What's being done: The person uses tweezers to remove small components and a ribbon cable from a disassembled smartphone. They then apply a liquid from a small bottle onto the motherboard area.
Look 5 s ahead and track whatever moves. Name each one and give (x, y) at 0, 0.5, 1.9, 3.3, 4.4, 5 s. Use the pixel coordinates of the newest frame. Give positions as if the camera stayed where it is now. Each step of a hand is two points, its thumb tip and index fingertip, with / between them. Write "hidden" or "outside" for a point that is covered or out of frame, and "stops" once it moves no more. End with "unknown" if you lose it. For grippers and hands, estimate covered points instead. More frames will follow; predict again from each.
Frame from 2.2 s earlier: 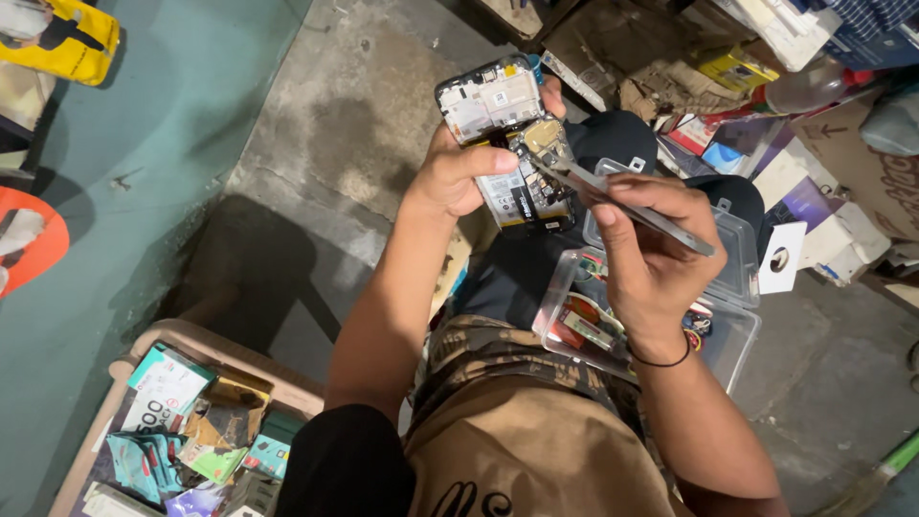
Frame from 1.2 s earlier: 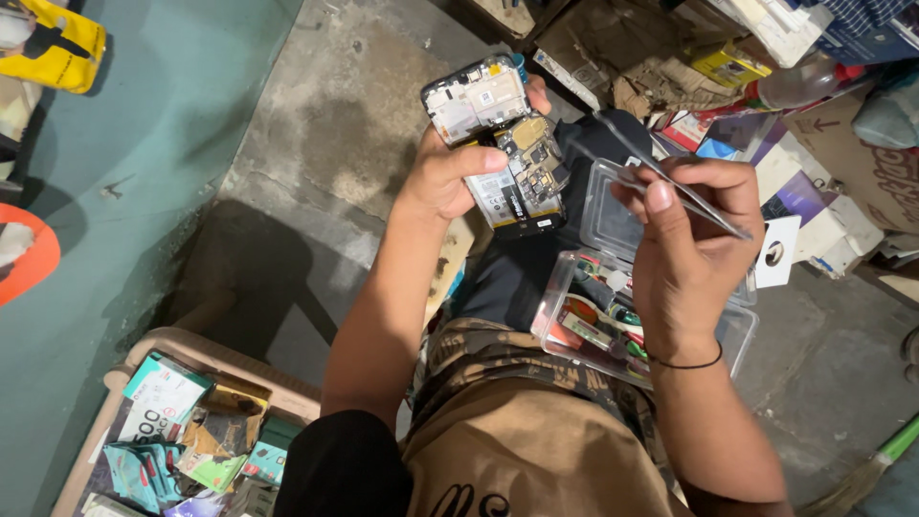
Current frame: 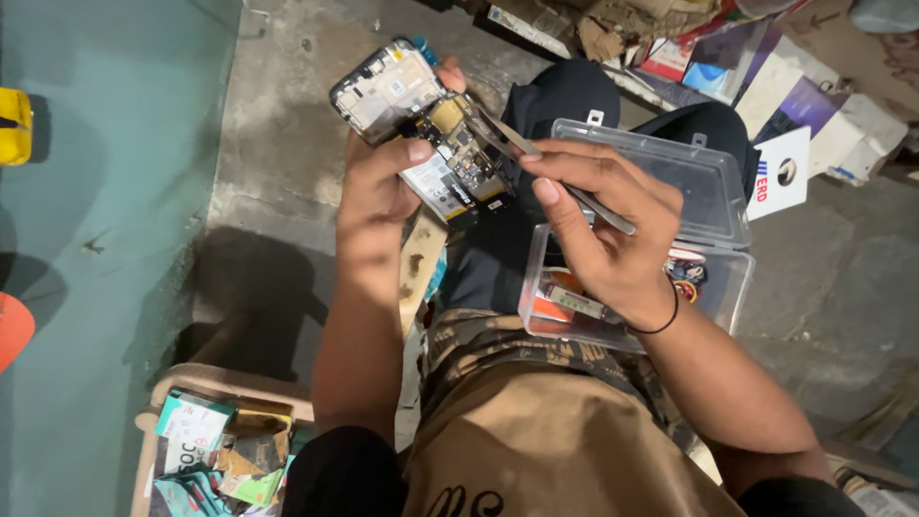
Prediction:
disassembled smartphone: (419, 132) (420, 127) (421, 128) (419, 155) (421, 161) (419, 166)
phone motherboard: (462, 146) (464, 146) (463, 125) (470, 181) (470, 191) (471, 196)
metal tweezers: (549, 169) (537, 181) (510, 198) (635, 182) (596, 203) (599, 210)
small blue screwdriver: (427, 52) (426, 51) (423, 50) (448, 94) (455, 98) (450, 103)
left hand: (421, 146)/(441, 80) (420, 144)/(438, 79) (435, 141)/(442, 79) (426, 194)/(456, 127) (432, 206)/(466, 134) (426, 208)/(462, 136)
right hand: (544, 182)/(541, 162) (531, 195)/(533, 178) (488, 196)/(493, 159) (619, 194)/(617, 154) (563, 191)/(576, 189) (570, 197)/(584, 194)

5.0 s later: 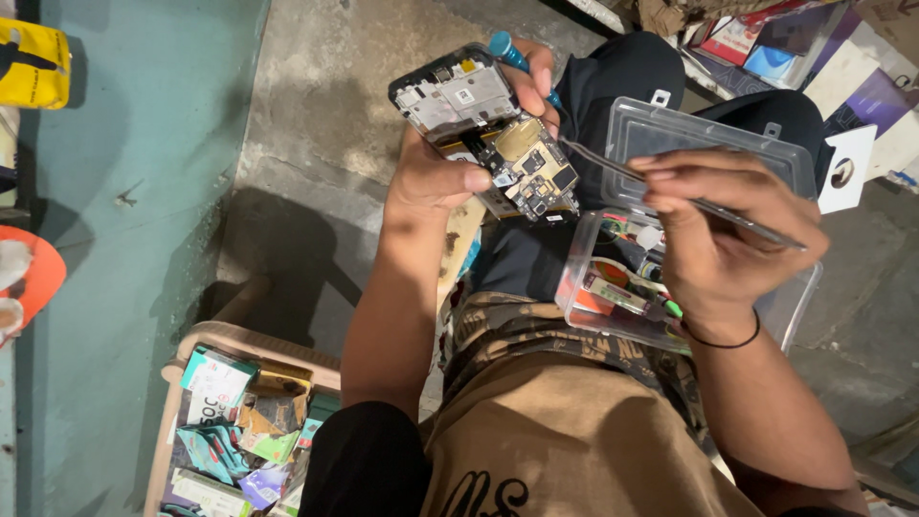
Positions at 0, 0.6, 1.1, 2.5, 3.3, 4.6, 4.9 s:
disassembled smartphone: (477, 132) (474, 130) (473, 127) (505, 114) (500, 113) (515, 123) (518, 126)
phone motherboard: (531, 169) (529, 167) (529, 161) (623, 81) (617, 78) (571, 108) (574, 109)
metal tweezers: (681, 194) (681, 204) (786, 203) (763, 135) (749, 103) (695, 82) (697, 83)
small blue screwdriver: (520, 62) (516, 61) (517, 57) (531, 26) (526, 24) hidden hidden
left hand: (480, 180)/(528, 101) (475, 180)/(525, 103) (474, 175)/(519, 104) (506, 139)/(536, 60) (504, 134)/(536, 59) (486, 70)/(559, 56) (485, 62)/(560, 54)
right hand: (648, 178)/(663, 175) (646, 185)/(659, 183) (767, 206)/(759, 193) (650, 114)/(674, 127) (656, 108)/(669, 123) (618, 102)/(625, 115) (619, 101)/(626, 114)

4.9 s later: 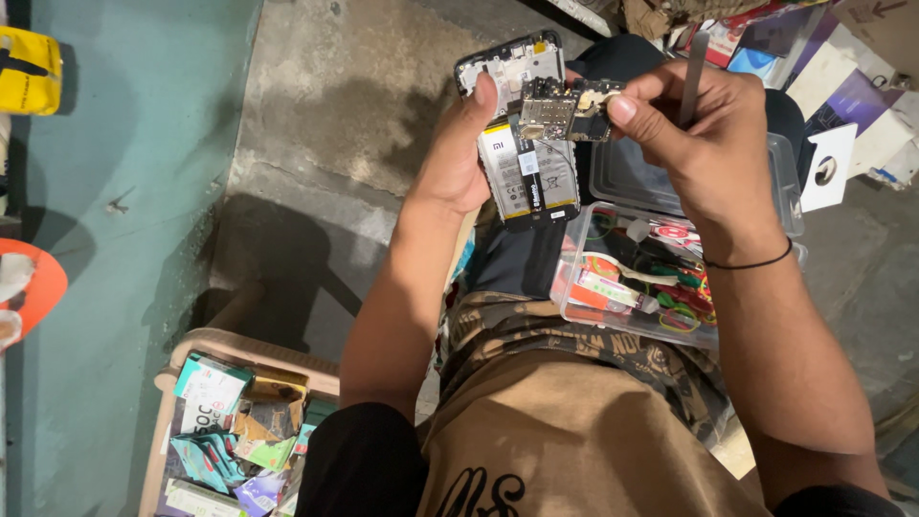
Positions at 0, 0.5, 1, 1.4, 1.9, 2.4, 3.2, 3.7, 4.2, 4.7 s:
disassembled smartphone: (517, 129) (523, 135) (524, 131) (526, 125) (524, 127) (532, 135) (538, 129) (606, 164) (652, 192) (644, 217)
phone motherboard: (572, 111) (574, 111) (596, 120) (595, 114) (588, 138) (582, 122) (585, 117) (677, 150) (751, 185) (752, 208)
metal tweezers: (692, 83) (695, 80) (736, 138) (645, 230) (677, 158) (706, 92) (755, 153) (914, 225) outside outside
left hand: (485, 66)/(557, 57) (494, 68)/(543, 54) (502, 75)/(559, 64) (518, 78)/(569, 59) (516, 92)/(553, 55) (547, 132)/(570, 88) (548, 125)/(571, 72) (626, 166)/(641, 87) (674, 209)/(705, 110) (670, 239)/(692, 122)
right hand: (616, 102)/(623, 115) (618, 104)/(627, 114) (634, 132)/(653, 146) (600, 146)/(630, 162) (617, 150)/(640, 159) (624, 105)/(631, 118) (834, 88)/(747, 126) (904, 221)/(859, 223) outside outside

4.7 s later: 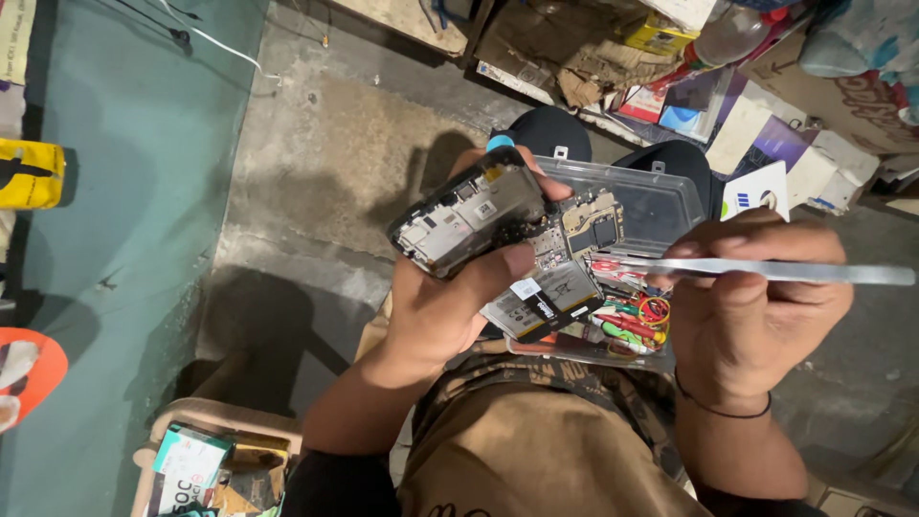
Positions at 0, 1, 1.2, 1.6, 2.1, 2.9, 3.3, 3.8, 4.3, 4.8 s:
metal tweezers: (761, 269) (762, 349) (755, 355) (765, 363) (774, 361) (766, 341) (778, 333) (769, 331) (763, 345) (767, 347)
small blue screwdriver: (500, 144) (496, 163) stops
left hand: (522, 263)/(522, 175) (525, 277)/(517, 182) (527, 277)/(519, 182) (525, 279)/(523, 186) (516, 279)/(517, 185) (526, 276)/(521, 189) (525, 274)/(525, 191) (525, 276)/(522, 195) (522, 275)/(518, 189) (527, 275)/(524, 195)
right hand: (745, 281)/(734, 256) (693, 309)/(722, 291) (692, 317)/(723, 297) (694, 316)/(724, 297) (708, 316)/(751, 302) (706, 295)/(733, 274) (707, 291)/(752, 280) (695, 292)/(736, 271) (697, 295)/(728, 283) (696, 295)/(730, 285)

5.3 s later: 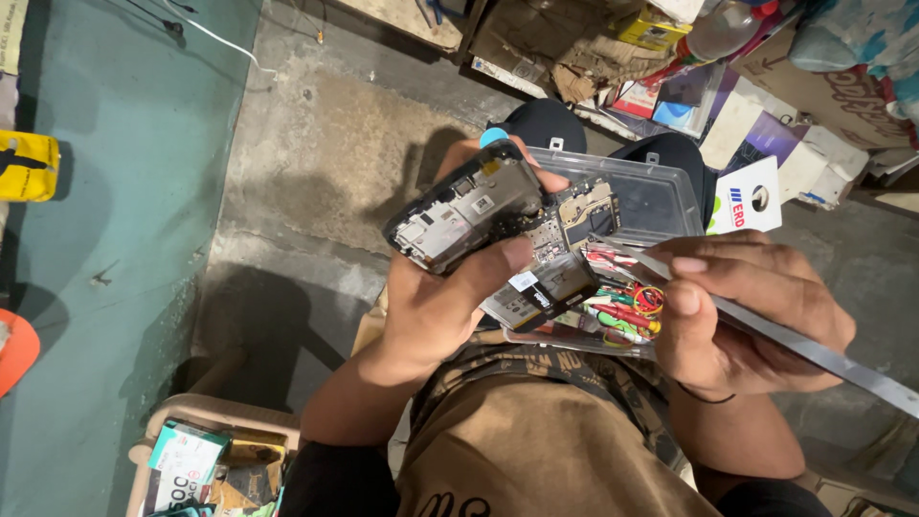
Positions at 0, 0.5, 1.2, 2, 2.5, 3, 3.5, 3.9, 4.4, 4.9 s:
metal tweezers: (768, 329) (750, 319) (746, 316) (733, 336) (728, 336) (719, 340) (730, 345) (742, 339) (735, 342) (747, 344)
left hand: (523, 257)/(531, 192) (532, 248)/(515, 167) (529, 245)/(539, 191) (536, 245)/(525, 168) (536, 243)/(514, 155) (532, 244)/(512, 157) (535, 247)/(534, 189) (535, 247)/(536, 193) (536, 247)/(539, 194) (530, 250)/(544, 191)
right hand: (686, 275)/(715, 268) (669, 274)/(704, 260) (682, 286)/(698, 277) (653, 285)/(684, 276) (647, 288)/(678, 279) (635, 293)/(671, 286) (658, 294)/(685, 289) (669, 289)/(695, 281) (667, 294)/(696, 287) (681, 299)/(695, 292)

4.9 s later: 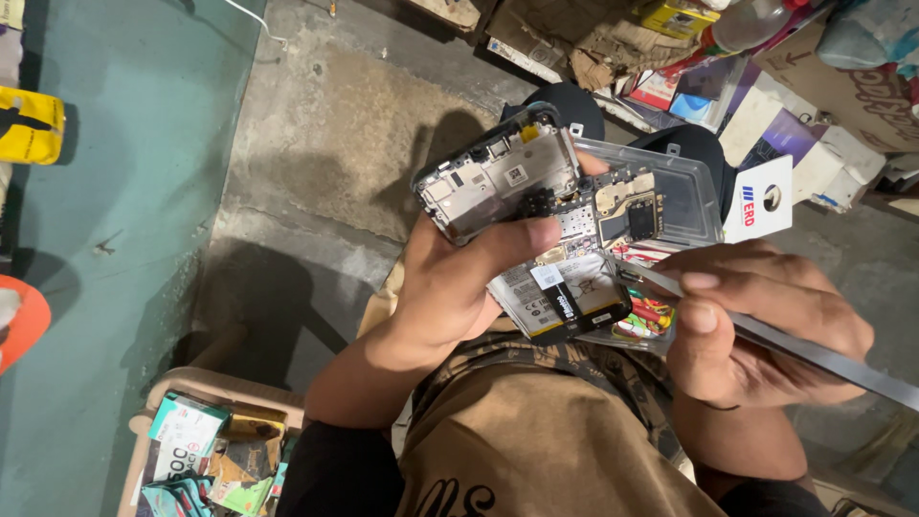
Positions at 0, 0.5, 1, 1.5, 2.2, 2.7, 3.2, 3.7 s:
right hand: (706, 289)/(720, 282) (709, 289)/(729, 284) (700, 287)/(725, 279) (696, 281)/(714, 275) (706, 277)/(727, 272) (703, 274)/(732, 271) (714, 278)/(749, 280) (878, 437)/(853, 397)

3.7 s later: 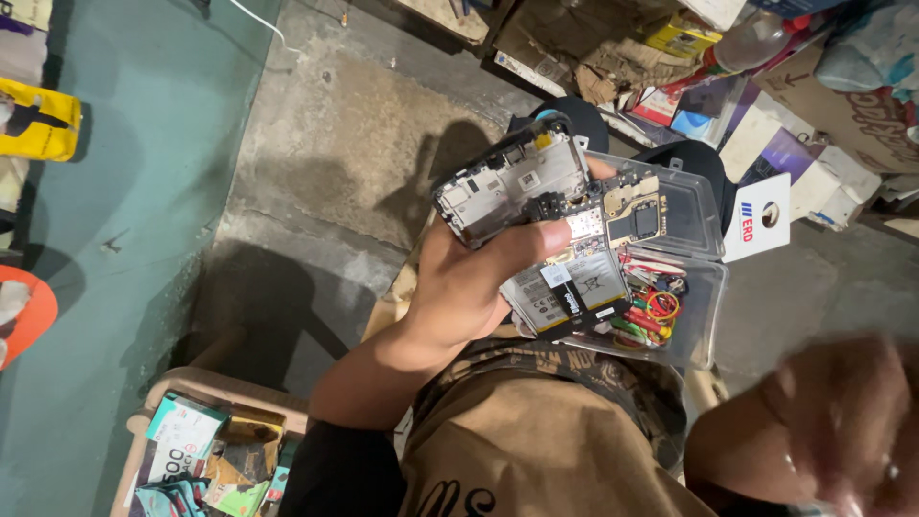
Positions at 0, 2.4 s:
phone motherboard: (606, 217) (583, 205)
left hand: (561, 232)/(587, 181) (535, 218)/(548, 160)

